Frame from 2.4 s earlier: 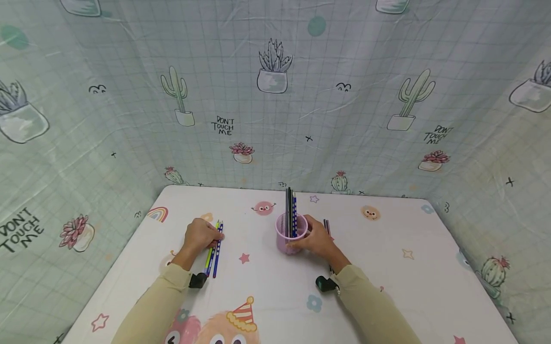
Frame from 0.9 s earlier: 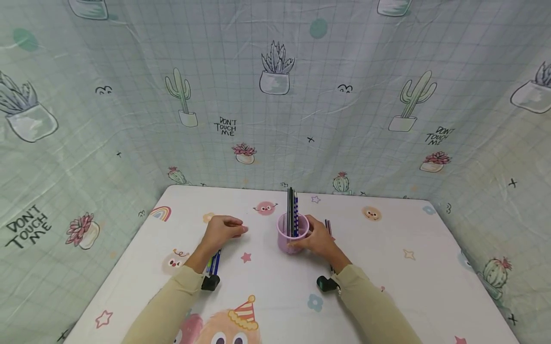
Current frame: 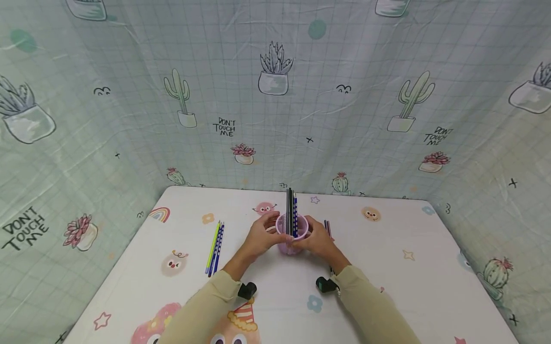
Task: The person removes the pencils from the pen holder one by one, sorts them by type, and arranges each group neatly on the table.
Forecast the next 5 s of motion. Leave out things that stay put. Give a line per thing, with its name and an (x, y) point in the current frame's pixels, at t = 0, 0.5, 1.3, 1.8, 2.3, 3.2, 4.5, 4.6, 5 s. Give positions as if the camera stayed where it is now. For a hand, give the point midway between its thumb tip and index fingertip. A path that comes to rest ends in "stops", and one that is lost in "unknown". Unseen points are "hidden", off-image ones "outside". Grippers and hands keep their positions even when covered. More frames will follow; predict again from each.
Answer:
black striped pencil: hidden hidden hidden (291, 210) (291, 211) (322, 204) (340, 230) stops
right hand: (290, 231) (291, 232) (300, 220) (289, 193) (288, 189) (322, 169) (330, 195) (330, 197) (331, 201)

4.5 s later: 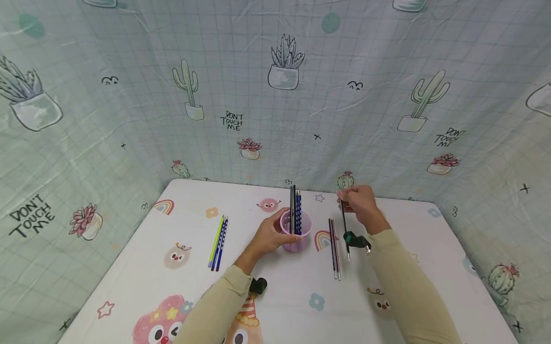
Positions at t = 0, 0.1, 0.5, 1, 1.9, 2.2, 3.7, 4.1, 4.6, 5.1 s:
black striped pencil: (345, 229) (346, 230) (345, 231) (346, 236) (343, 241) (343, 243) stops
right hand: (337, 194) (337, 195) (337, 200) (337, 204) (336, 209) (336, 212) (335, 218) (337, 221) stops

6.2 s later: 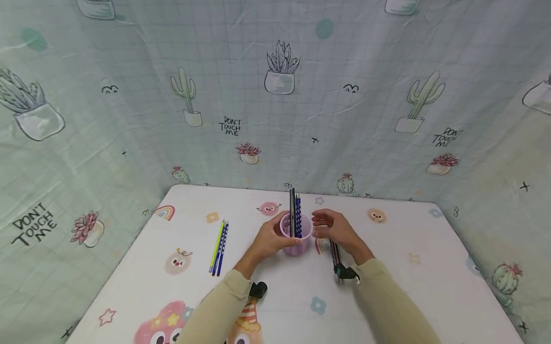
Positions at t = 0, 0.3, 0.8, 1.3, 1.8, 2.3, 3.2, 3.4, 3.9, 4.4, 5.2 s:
blue dotted pencil: hidden hidden hidden hidden (297, 215) (299, 209) (274, 193) (264, 195) (241, 205) (232, 216) (227, 229)
left hand: (296, 228) (296, 228) (297, 227) (292, 217) (297, 208) (301, 211) (270, 180) (260, 180) (238, 189) (232, 200) (229, 213)
right hand: (311, 224) (301, 232) (293, 232) stops

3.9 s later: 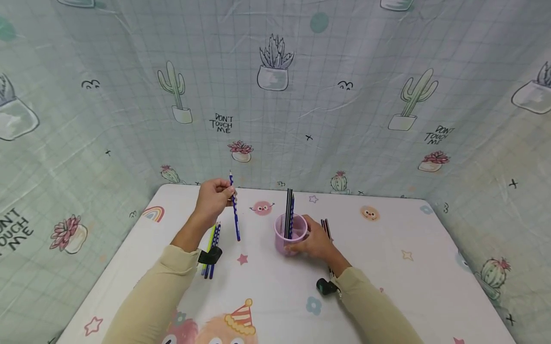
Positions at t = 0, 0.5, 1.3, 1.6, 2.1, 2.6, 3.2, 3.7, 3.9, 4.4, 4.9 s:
blue dotted pencil: (235, 207) (225, 218) (221, 232) (222, 234) (219, 241) (218, 245) (215, 249) stops
left hand: (231, 189) (224, 201) (221, 214) (221, 217) (220, 223) (220, 228) (218, 232) (216, 233) (217, 231) (238, 223) (277, 224)

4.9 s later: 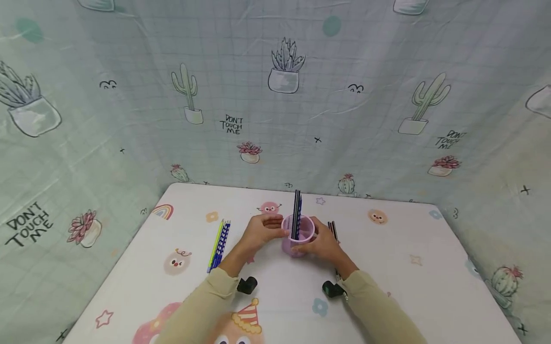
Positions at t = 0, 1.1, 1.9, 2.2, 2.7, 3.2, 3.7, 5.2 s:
black striped pencil: hidden hidden (298, 213) (299, 214) (310, 202) (339, 210) (345, 225) (344, 251)
left hand: (285, 225) (299, 228) stops
right hand: (295, 235) (307, 221) (295, 192) (296, 189) (311, 168) (334, 173) (338, 188) (338, 220)

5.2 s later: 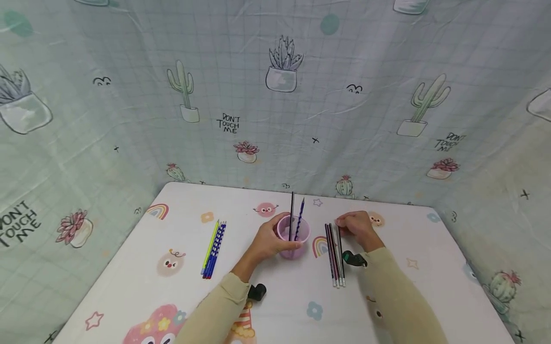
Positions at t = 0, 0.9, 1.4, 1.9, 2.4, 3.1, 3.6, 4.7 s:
black striped pencil: (341, 253) (339, 254) (339, 254) (338, 254) (348, 253) (336, 254) (335, 254) (333, 238)
left hand: (295, 230) (294, 229) (294, 230) (294, 230) (294, 228) (293, 229) (292, 224) (300, 210)
right hand: (335, 221) (334, 224) (333, 224) (333, 223) (331, 220) (333, 235) (325, 230) (290, 234)

